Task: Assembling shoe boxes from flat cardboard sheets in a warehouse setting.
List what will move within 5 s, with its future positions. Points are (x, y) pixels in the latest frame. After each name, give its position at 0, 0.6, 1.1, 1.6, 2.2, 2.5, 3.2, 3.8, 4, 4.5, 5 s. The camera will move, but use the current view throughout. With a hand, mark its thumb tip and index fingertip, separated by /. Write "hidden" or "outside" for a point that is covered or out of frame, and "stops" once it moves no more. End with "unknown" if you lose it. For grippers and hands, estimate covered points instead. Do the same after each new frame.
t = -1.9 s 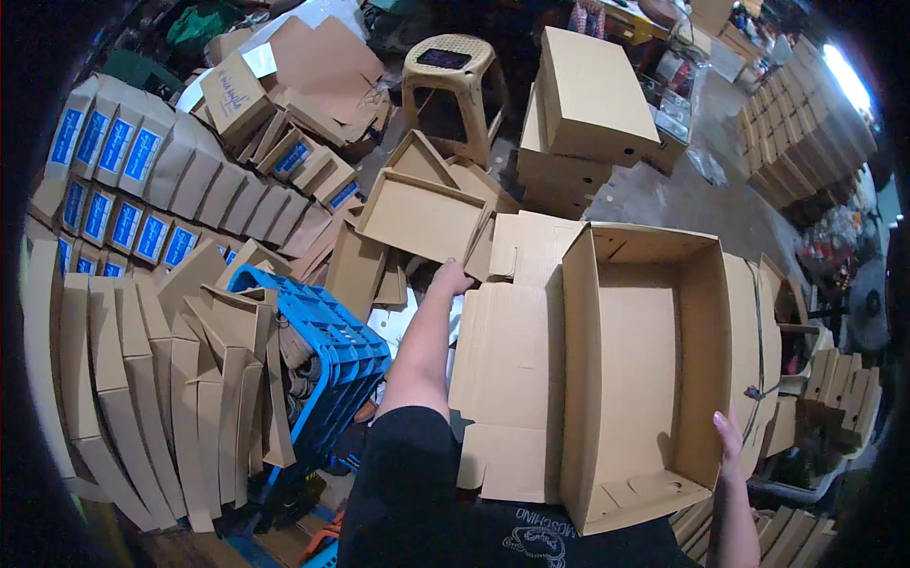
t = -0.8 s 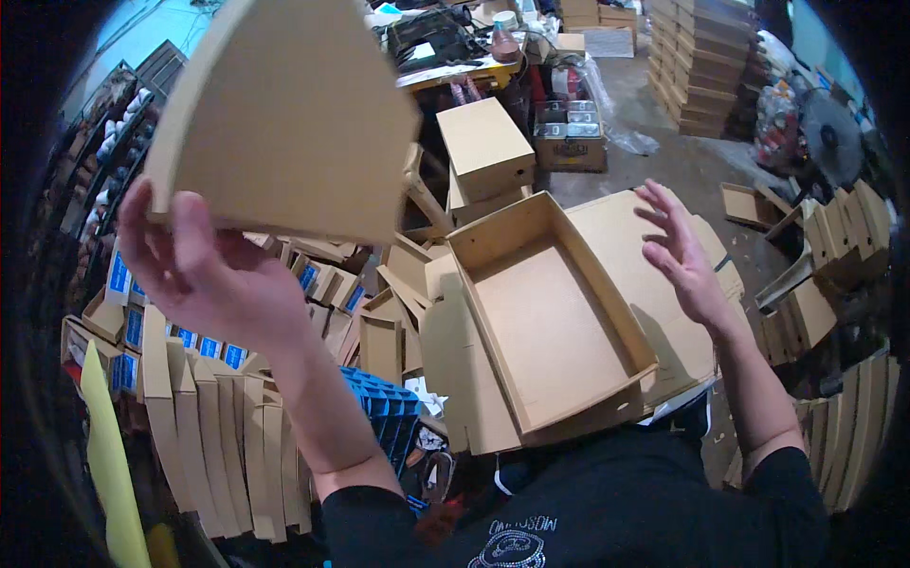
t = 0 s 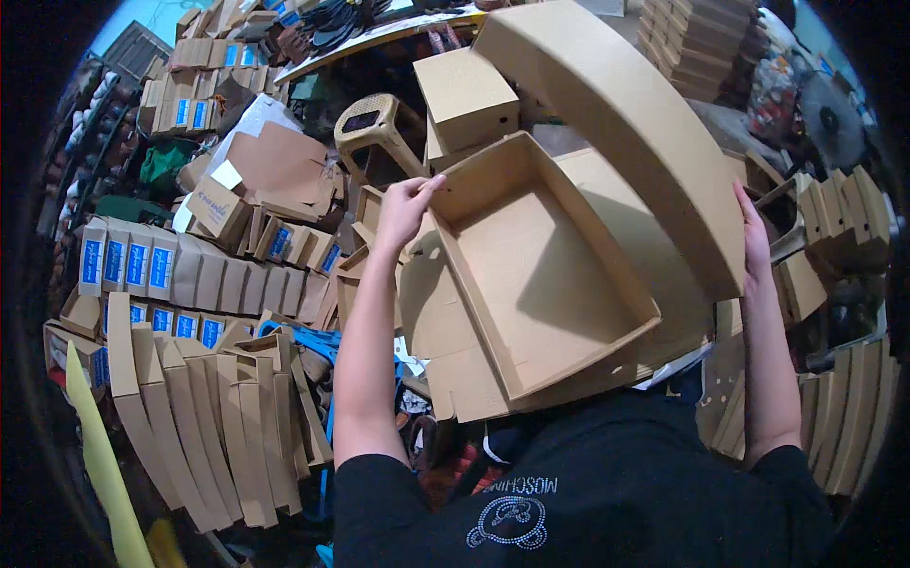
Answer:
brown cardboard shoe box lid: (633, 128) (557, 234) (553, 243) (554, 230) (572, 221) (572, 220) (570, 217) (564, 226) (559, 231) (555, 243) (562, 249)
brown cardboard shoe box base: (537, 270) (564, 313) (549, 333) (546, 312) (591, 304) (604, 298) (605, 292) (601, 294) (597, 306) (523, 329) (524, 327)
left hand: (444, 177)/(440, 179) (373, 252)/(422, 251) (433, 297)/(428, 266) (446, 296)/(429, 261) (493, 318)/(453, 247) (489, 323)/(446, 248) (481, 317)/(450, 244) (484, 310)/(466, 263) (460, 281)/(454, 252) (435, 223)/(414, 182) (457, 175)/(439, 192)
right hand: (739, 186)/(712, 175) (683, 184)/(680, 172) (660, 188)/(651, 180) (709, 191)/(682, 171) (670, 198)/(677, 133) (730, 162)/(703, 152) (703, 206)/(697, 179) (686, 218)/(684, 175) (684, 225)/(681, 177) (634, 240)/(649, 181) (621, 251)/(643, 181)

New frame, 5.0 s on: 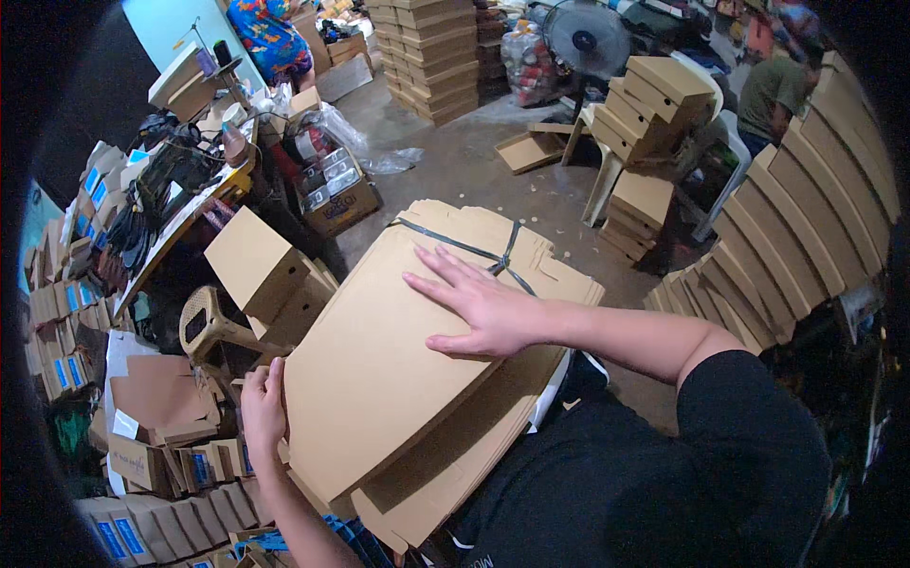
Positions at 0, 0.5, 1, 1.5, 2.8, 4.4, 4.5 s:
brown cardboard shoe box lid: (391, 366) (384, 368) (378, 365) (368, 370) (383, 326) (693, 60) (692, 60)
brown cardboard shoe box base: (412, 440) (412, 438) (423, 429) (422, 432) (412, 385) (694, 92) (693, 91)
left hand: (276, 358)/(277, 375) (270, 369)/(264, 387) (289, 364)/(290, 371) (277, 384)/(295, 380) (321, 358)/(309, 374) (352, 374)/(317, 349) (351, 374)/(316, 350)
right hand: (434, 338)/(415, 264) (433, 323)/(429, 248) (401, 330)/(375, 273) (399, 305)/(385, 233) (436, 302)/(431, 247) (713, 80)/(705, 97) (712, 79)/(705, 96)

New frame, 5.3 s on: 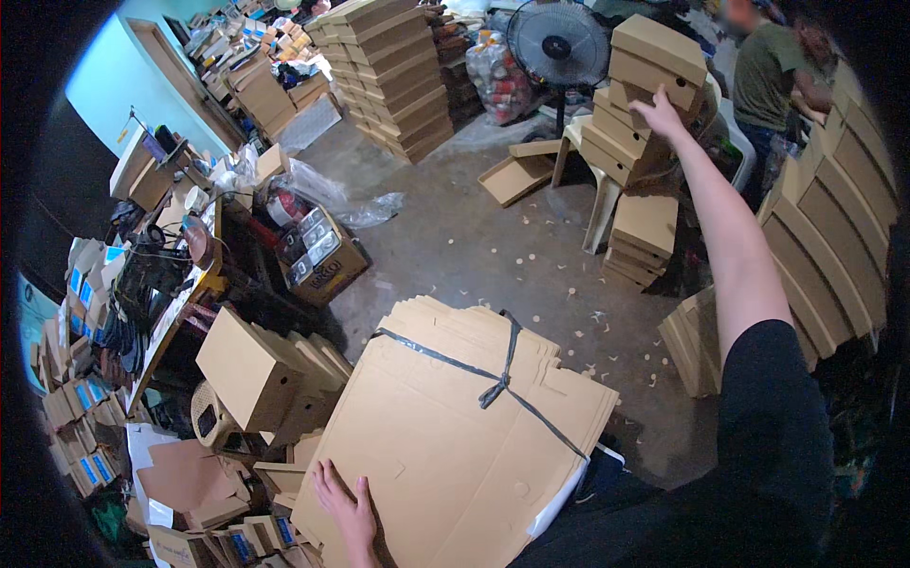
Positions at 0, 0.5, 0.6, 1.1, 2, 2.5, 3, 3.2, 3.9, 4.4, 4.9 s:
brown cardboard shoe box lid: (660, 45) (646, 47) (642, 47) (592, 263) stops
brown cardboard shoe box base: (654, 75) (637, 70) (631, 70) (494, 529) stops
small cardboard punch-out scraps: hidden hidden hidden hidden hidden hidden outside outside outside outside (446, 554)
left hand: (364, 481)/(325, 462) (362, 485)/(324, 465) (362, 486)/(323, 465) (363, 485)/(324, 464) (375, 484)/(334, 461) (338, 543)/(327, 536) (347, 552)/(355, 542) (350, 554)/(322, 543) (389, 550)/(343, 536) outside/(393, 534) (489, 556)/(422, 508)
right hand: (630, 100)/(646, 84) (652, 120)/(639, 78) (651, 119)/(640, 76) (654, 93)/(654, 71) (622, 177)/(634, 147) (453, 375)/(419, 330) (460, 466)/(412, 431) (493, 562)/(425, 539) (430, 473)/(385, 425) (538, 484)/(460, 444) (499, 517)/(422, 494)

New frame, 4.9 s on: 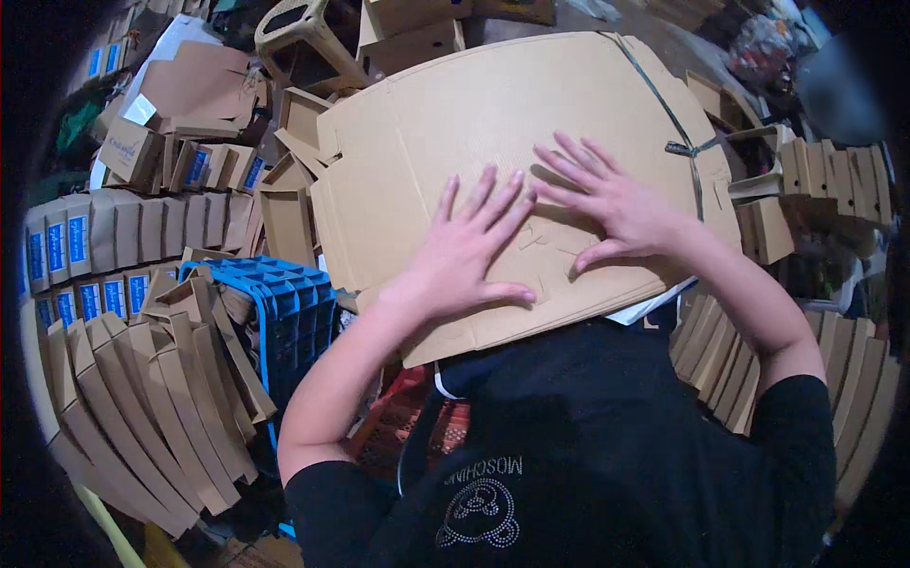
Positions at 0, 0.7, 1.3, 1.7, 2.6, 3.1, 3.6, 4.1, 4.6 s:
small cardboard punch-out scraps: (543, 248) (536, 245) (536, 245) (528, 241) (518, 249) (521, 257) (522, 260) stops
left hand: (526, 304)/(524, 189) (513, 291)/(500, 177) (520, 290)/(510, 202) (504, 247)/(507, 192) (514, 264)/(510, 226) (502, 262)/(504, 237) (506, 266)/(506, 240) stops

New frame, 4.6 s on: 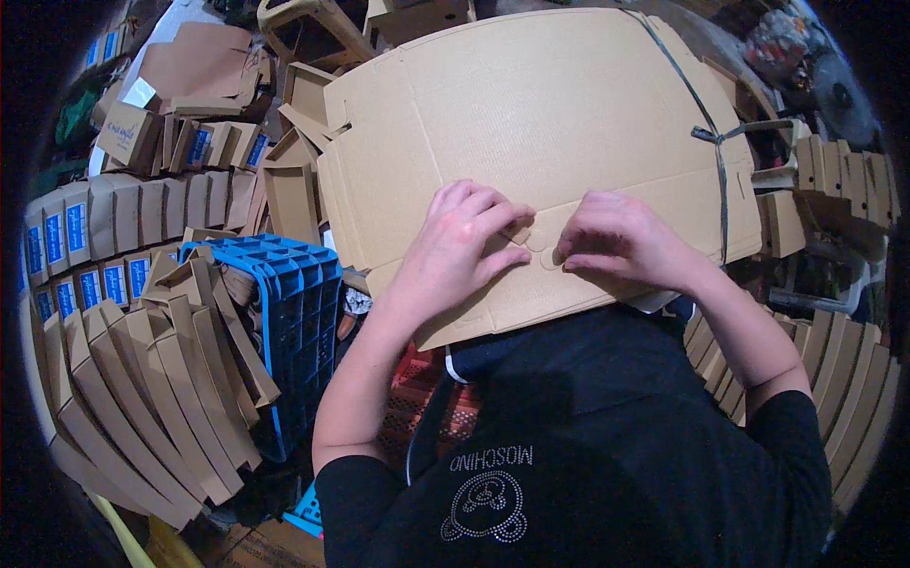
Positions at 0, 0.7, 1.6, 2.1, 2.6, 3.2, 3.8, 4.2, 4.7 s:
small cardboard punch-out scraps: (540, 247) (538, 247) (534, 242) (535, 248) (529, 218) (530, 202) (552, 183) (572, 181) (574, 183)
left hand: (524, 254)/(524, 218) (513, 254)/(512, 232) (513, 252)/(507, 229) (512, 250)/(504, 229) (514, 229)/(504, 210) (509, 216)/(511, 194) (508, 224)/(508, 177) (507, 250)/(506, 211) (514, 246)/(509, 235)
right hand: (573, 268)/(570, 248) (568, 272)/(565, 249) (558, 262)/(550, 237) (553, 261)/(551, 244) (542, 224)/(533, 200) (546, 212)/(537, 195) (559, 195)/(554, 174) (579, 186)/(574, 169) (582, 190)/(577, 173)

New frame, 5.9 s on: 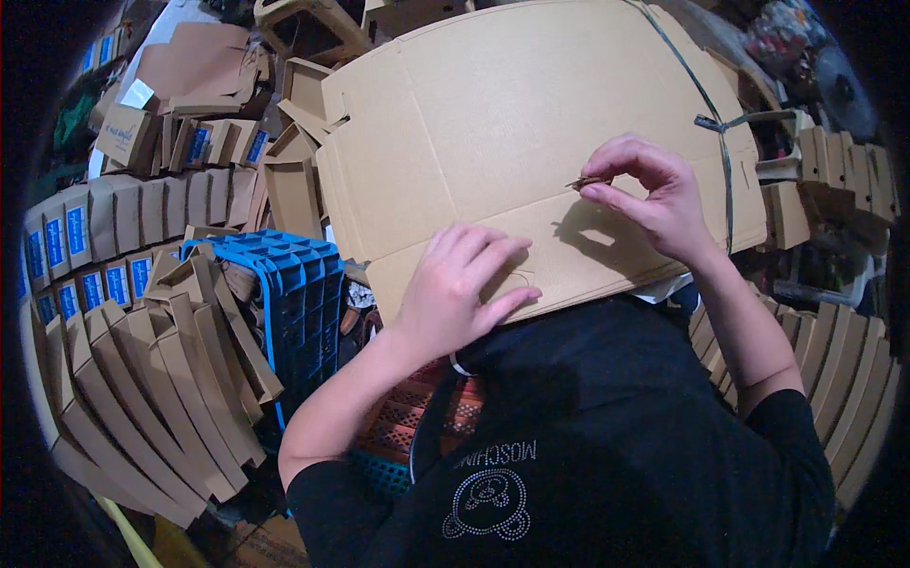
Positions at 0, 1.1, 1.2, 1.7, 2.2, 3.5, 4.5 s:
small cardboard punch-out scraps: (589, 182) (577, 201) (577, 200) (576, 201) (574, 201) (542, 216) hidden
left hand: (532, 295)/(523, 243) (502, 274)/(504, 256) (505, 270)/(504, 257) (513, 280)/(513, 259) (514, 282)/(514, 264) (519, 222)/(514, 212) (471, 177)/(443, 112)
right hand: (591, 191)/(590, 174) (582, 207)/(579, 193) (582, 206)/(579, 191) (581, 207)/(577, 192) (580, 207)/(575, 191) (556, 225)/(549, 205) (767, 189)/(768, 182)

